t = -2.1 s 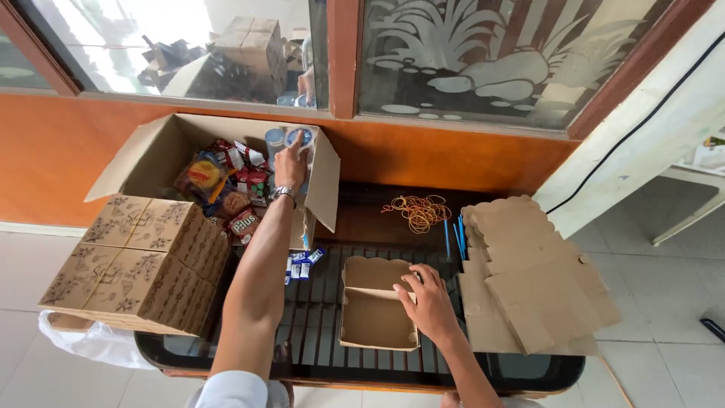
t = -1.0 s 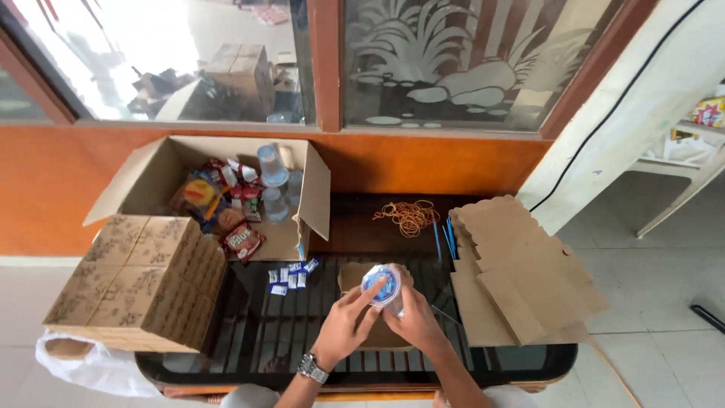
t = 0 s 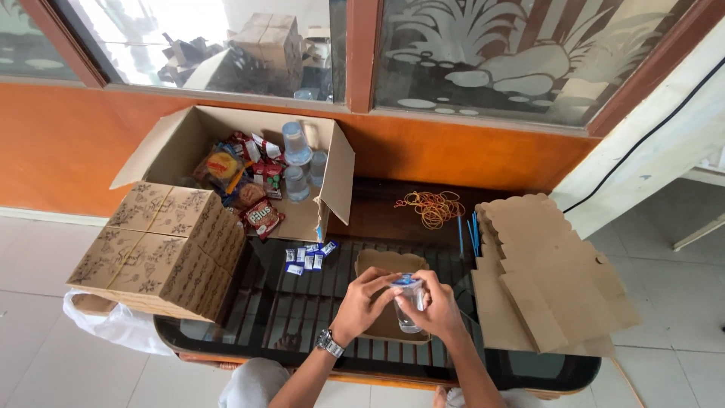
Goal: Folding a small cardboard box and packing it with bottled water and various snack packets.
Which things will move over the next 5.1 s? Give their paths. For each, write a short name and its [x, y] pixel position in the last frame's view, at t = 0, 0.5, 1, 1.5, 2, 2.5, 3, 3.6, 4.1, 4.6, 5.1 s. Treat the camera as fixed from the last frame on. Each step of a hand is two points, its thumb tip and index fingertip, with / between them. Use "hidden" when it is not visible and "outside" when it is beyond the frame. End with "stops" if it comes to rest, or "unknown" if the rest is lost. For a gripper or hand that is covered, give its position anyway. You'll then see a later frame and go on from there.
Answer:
left hand: [397, 292]/[401, 274] [398, 288]/[398, 282] [397, 286]/[396, 277] [387, 290]/[383, 286] [390, 288]/[398, 279] [395, 315]/[392, 300] [396, 315]/[394, 295] [396, 318]/[391, 296] [396, 312]/[390, 296] stops
right hand: [400, 300]/[410, 281] [394, 326]/[402, 278] [386, 338]/[393, 273] [390, 336]/[398, 276] [396, 344]/[397, 279] [407, 329]/[405, 282] [407, 329]/[402, 289] [416, 327]/[405, 291] [418, 304]/[418, 282] [416, 305]/[430, 295] [411, 296]/[430, 290]

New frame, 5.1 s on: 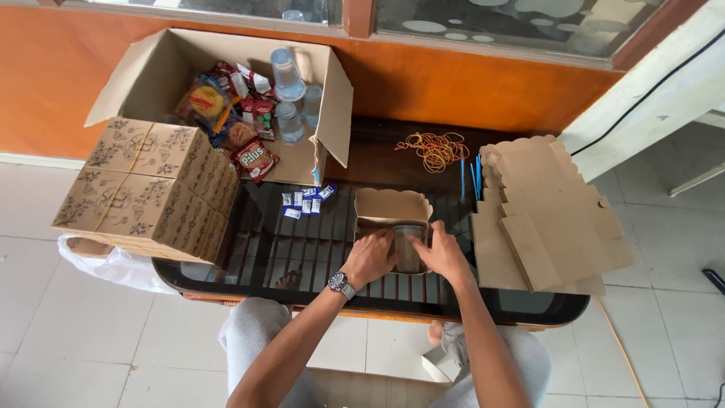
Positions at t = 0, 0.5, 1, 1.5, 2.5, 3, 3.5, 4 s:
yellow bun in clear and orange wrapper: [206, 101] [206, 101] [206, 101] [206, 101] [239, 108] [326, 163] [412, 218] [396, 226]
left hand: [396, 252]/[391, 238] [391, 253]/[392, 240] [394, 249]/[395, 237] [262, 135]/[246, 131] [278, 130]/[251, 109] [370, 231]/[354, 189] [391, 253]/[390, 266] [394, 229]/[387, 212]
right hand: [411, 240]/[430, 234] [404, 239]/[431, 232] [406, 236]/[432, 230] [405, 229]/[431, 229] [423, 213]/[434, 214] [409, 213]/[392, 211] [429, 211]/[424, 204] [404, 220]/[406, 206]

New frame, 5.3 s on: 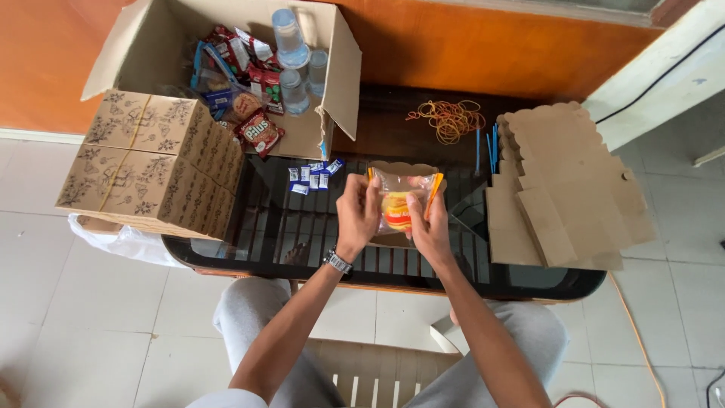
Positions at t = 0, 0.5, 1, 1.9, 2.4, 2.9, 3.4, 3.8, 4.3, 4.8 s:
left hand: [373, 181]/[372, 192] [373, 180]/[376, 184] [374, 186]/[391, 192] [396, 201]/[376, 165] [378, 195]/[364, 160] [400, 206]/[369, 162] [378, 194]/[371, 161] [389, 195]/[364, 165] [397, 200]/[371, 166] [369, 186]/[370, 168]
right hand: [410, 199]/[417, 185] [428, 190]/[414, 183] [434, 186]/[411, 183] [436, 191]/[433, 174] [420, 199]/[426, 166] [416, 201]/[439, 169] [400, 206]/[424, 176] [401, 208]/[424, 177] [406, 206]/[426, 176] [405, 202]/[408, 175]

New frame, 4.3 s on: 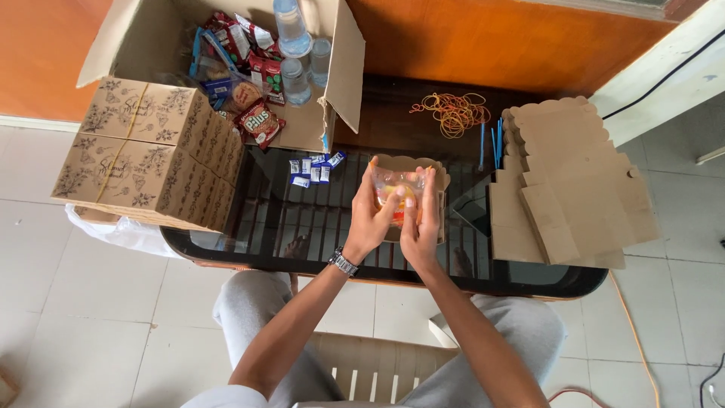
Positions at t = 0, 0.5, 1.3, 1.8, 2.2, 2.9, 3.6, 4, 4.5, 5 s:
yellow bun in clear and orange wrapper: [399, 202] [393, 203] [400, 215] [391, 217] stops
left hand: [401, 193]/[376, 158] [374, 178]/[374, 160] [382, 194]/[378, 179] [379, 220]/[381, 200] [382, 223]/[376, 203] [376, 211]/[380, 195] [377, 216]/[379, 193] [379, 225]/[377, 195] [390, 230]/[392, 205] [380, 224]/[382, 200]
right hand: [411, 199]/[433, 169] [410, 195]/[413, 167] [399, 207]/[422, 184] [389, 207]/[413, 195] [398, 210]/[403, 204] [403, 215]/[409, 194] [396, 212]/[410, 194] [402, 224]/[401, 215] [409, 229]/[407, 202] [404, 229]/[404, 215]

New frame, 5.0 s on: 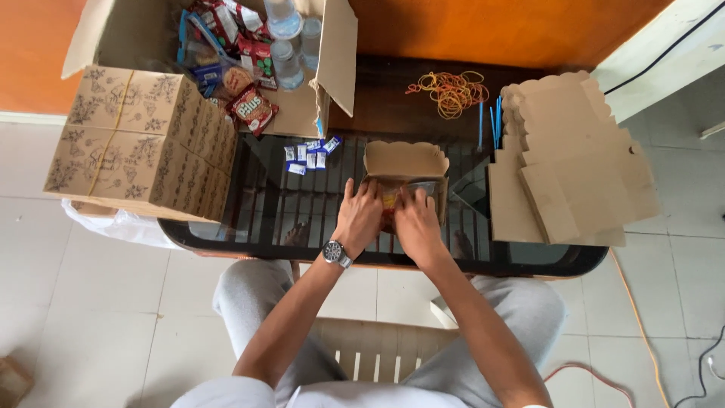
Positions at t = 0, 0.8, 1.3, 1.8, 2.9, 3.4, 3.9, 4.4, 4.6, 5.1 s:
red Pilus snack packet: [252, 109] [252, 109] [252, 109] [252, 109] [252, 109] [247, 107] [254, 108] [278, 87] [316, 119] [390, 176]
left hand: [377, 211]/[378, 185] [379, 212]/[382, 204] [384, 205]/[385, 203] [383, 206]/[386, 200] [357, 174]/[365, 169] [265, 124]/[257, 113] [263, 116]/[263, 114] [285, 104]/[279, 101] [327, 140]/[317, 109] [388, 198]/[383, 149]
right hand: [401, 214]/[401, 200] [388, 206]/[388, 207] [387, 196]/[380, 198] [389, 199]/[383, 192] [396, 196]/[394, 186] [395, 186]/[395, 182] [394, 183]/[395, 181] [397, 177]/[398, 173] [401, 175]/[403, 163] [405, 166]/[394, 163]

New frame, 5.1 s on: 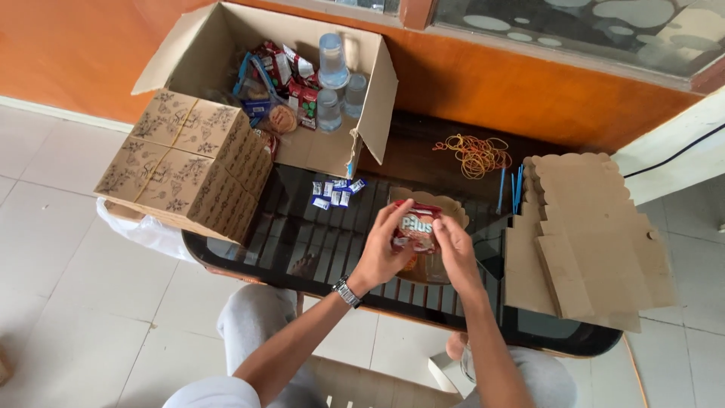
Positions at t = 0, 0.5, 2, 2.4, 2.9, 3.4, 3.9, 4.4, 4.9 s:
red Pilus snack packet: [417, 227] [423, 239] [425, 245] [421, 246] [426, 251] [423, 247] [420, 249] stops
left hand: [411, 247]/[413, 200] [422, 226]/[422, 230] [411, 226]/[411, 230] [414, 259]/[423, 239] [414, 260]/[422, 238] [412, 263]/[421, 238] [414, 265]/[421, 239] [408, 266]/[412, 237] [411, 269]/[414, 238]
right hand: [433, 220]/[421, 214] [434, 222]/[425, 232] [445, 225]/[441, 240] [428, 228]/[435, 240] [426, 258]/[422, 239] [429, 263]/[427, 239] [427, 281]/[418, 238] [420, 279]/[418, 241] [420, 279]/[419, 241]

